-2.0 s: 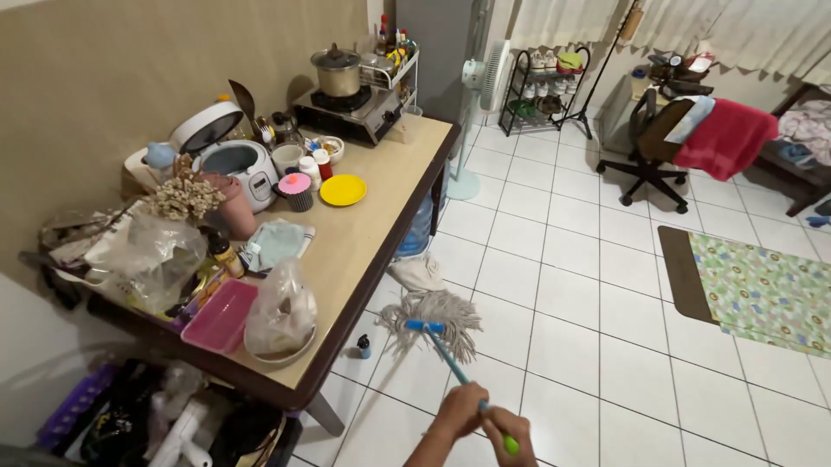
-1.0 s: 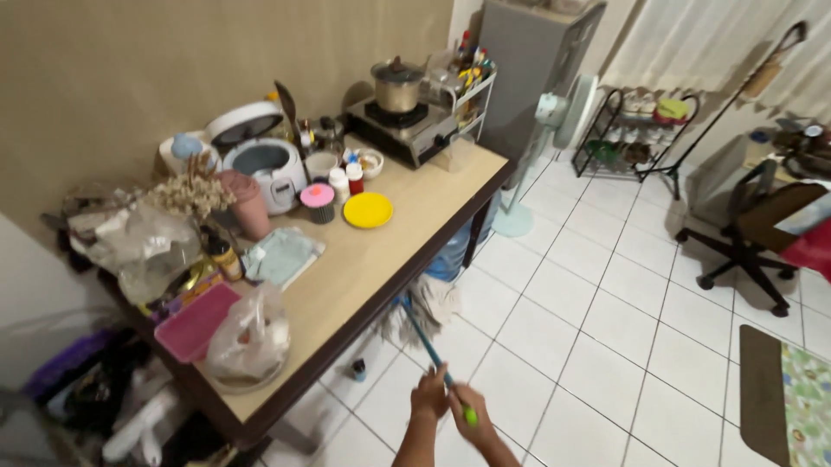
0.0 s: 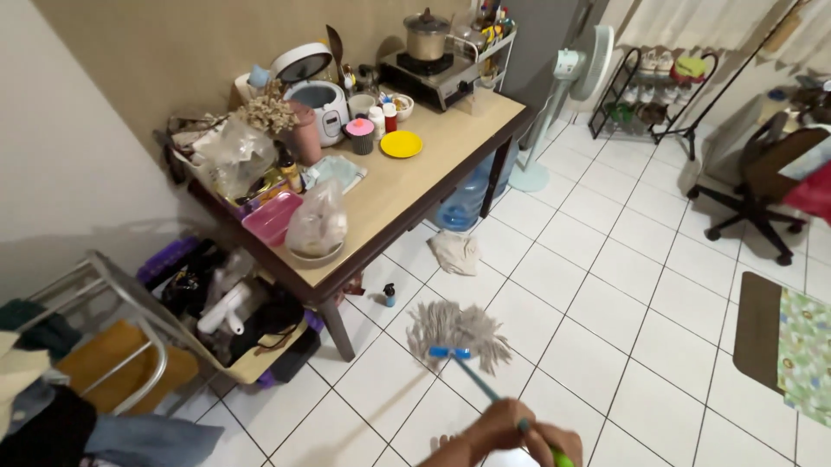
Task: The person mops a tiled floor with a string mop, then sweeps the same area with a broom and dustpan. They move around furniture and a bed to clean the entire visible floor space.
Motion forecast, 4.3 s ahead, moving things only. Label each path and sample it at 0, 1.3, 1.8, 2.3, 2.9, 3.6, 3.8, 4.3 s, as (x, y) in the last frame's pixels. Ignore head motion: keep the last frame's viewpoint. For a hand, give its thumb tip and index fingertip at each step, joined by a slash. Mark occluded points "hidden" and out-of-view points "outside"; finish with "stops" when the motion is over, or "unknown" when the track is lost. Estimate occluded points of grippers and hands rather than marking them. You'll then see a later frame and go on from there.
string mop with blue handle: (456, 357) (393, 361) outside outside (347, 437) outside outside outside
left hand: (529, 431)/(521, 440) (446, 456)/(435, 461) outside outside outside outside outside outside
right hand: (531, 441)/(529, 430) outside outside unknown

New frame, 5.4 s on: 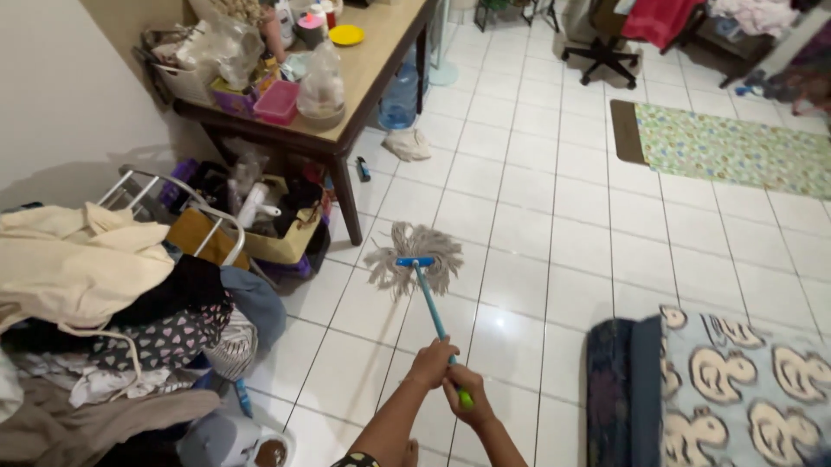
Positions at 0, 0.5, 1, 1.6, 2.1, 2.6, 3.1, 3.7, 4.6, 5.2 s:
string mop with blue handle: (418, 267) outside outside (571, 345) outside (585, 403) (570, 454) (557, 407) outside outside
left hand: (449, 365)/(457, 353) outside outside (584, 457)/(574, 444) outside outside outside outside outside outside
right hand: (446, 378)/(449, 386) outside outside outside outside outside outside outside outside outside

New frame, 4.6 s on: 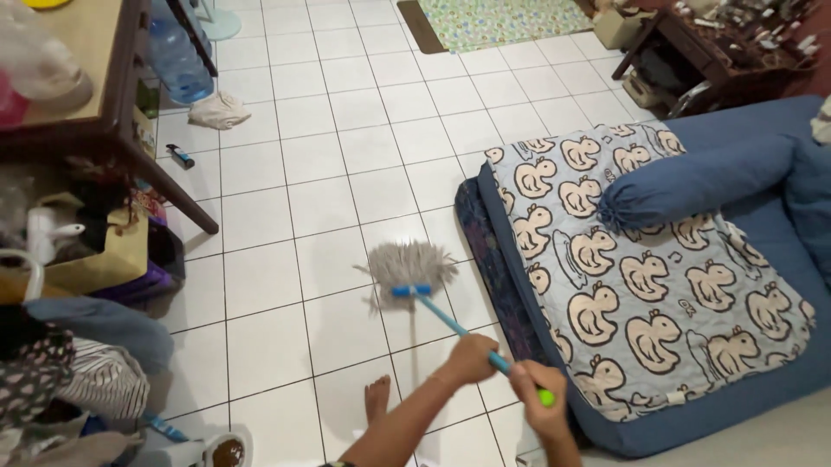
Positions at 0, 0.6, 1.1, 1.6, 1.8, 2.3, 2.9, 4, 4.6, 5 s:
string mop with blue handle: (415, 293) (441, 400) (427, 242) (391, 200) (366, 212) (340, 365) (298, 370) (186, 315) (240, 453) (160, 374)
left hand: (507, 360)/(493, 361) (522, 379)/(514, 381) (488, 299)/(484, 298) (453, 281)/(444, 282) (435, 291)/(424, 294) (456, 392)/(452, 399) (405, 389)/(399, 397) (297, 357)/(292, 346) (414, 450)/(409, 462) (323, 379)/(318, 385)
right hand: (518, 367)/(522, 395) (537, 357)/(548, 389) (508, 282)/(497, 300) (455, 274)/(446, 289) (431, 284)/(429, 303) (491, 404)/(504, 430) (420, 439)/(425, 452) (272, 376)/(277, 392) outside (322, 403)/(322, 420)

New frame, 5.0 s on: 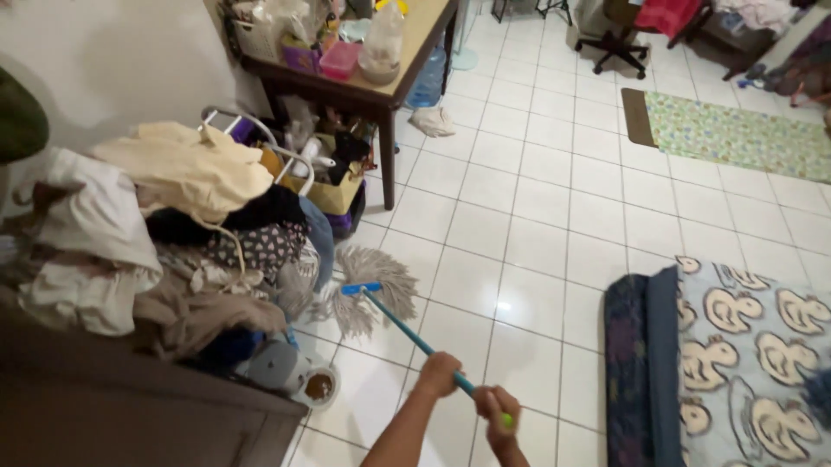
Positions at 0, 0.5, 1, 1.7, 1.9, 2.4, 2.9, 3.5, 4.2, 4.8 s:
string mop with blue handle: (366, 292) (351, 262) (443, 404) (490, 362) (492, 294) (497, 240) (497, 236) (500, 241) outside outside
left hand: (464, 372)/(456, 375) (422, 338)/(412, 341) outside (566, 438)/(551, 443) (545, 378)/(537, 379) (539, 318)/(524, 317) (522, 302)/(512, 307) (530, 299)/(523, 300) outside outside
right hand: (487, 391)/(479, 405) (422, 345)/(426, 363) outside outside (569, 397)/(562, 412) (550, 317)/(543, 336) (523, 307)/(528, 326) (532, 295)/(534, 317) outside outside

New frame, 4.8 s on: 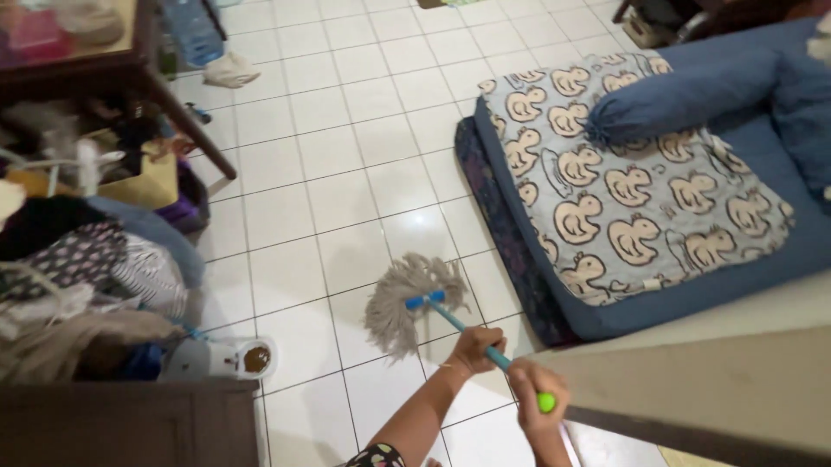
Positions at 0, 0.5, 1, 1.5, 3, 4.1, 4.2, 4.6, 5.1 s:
string mop with blue handle: (430, 304) (435, 233) (470, 356) (477, 283) outside outside outside outside outside
left hand: (504, 339)/(494, 348) (458, 332)/(456, 320) (537, 402)/(520, 407) (507, 364)/(503, 361) outside outside outside outside outside
right hand: (519, 368)/(514, 384) (449, 363)/(457, 384) (560, 407)/(554, 448) (526, 399)/(511, 415) outside outside outside outside outside

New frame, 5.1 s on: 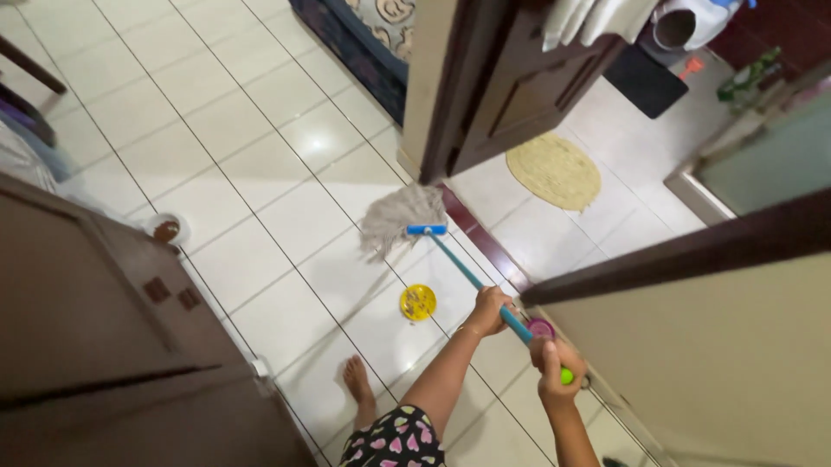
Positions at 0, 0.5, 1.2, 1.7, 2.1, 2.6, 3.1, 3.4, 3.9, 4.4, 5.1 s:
string mop with blue handle: (431, 235) (478, 294) (373, 250) (298, 396) outside outside outside outside outside outside outside
left hand: (520, 307)/(507, 314) (565, 379)/(568, 382) (449, 323)/(449, 325) (429, 400)/(426, 414) outside outside outside outside outside outside outside
right hand: (552, 342)/(546, 372) (659, 421)/(649, 448) (503, 363)/(496, 386) outside outside outside outside outside outside outside outside

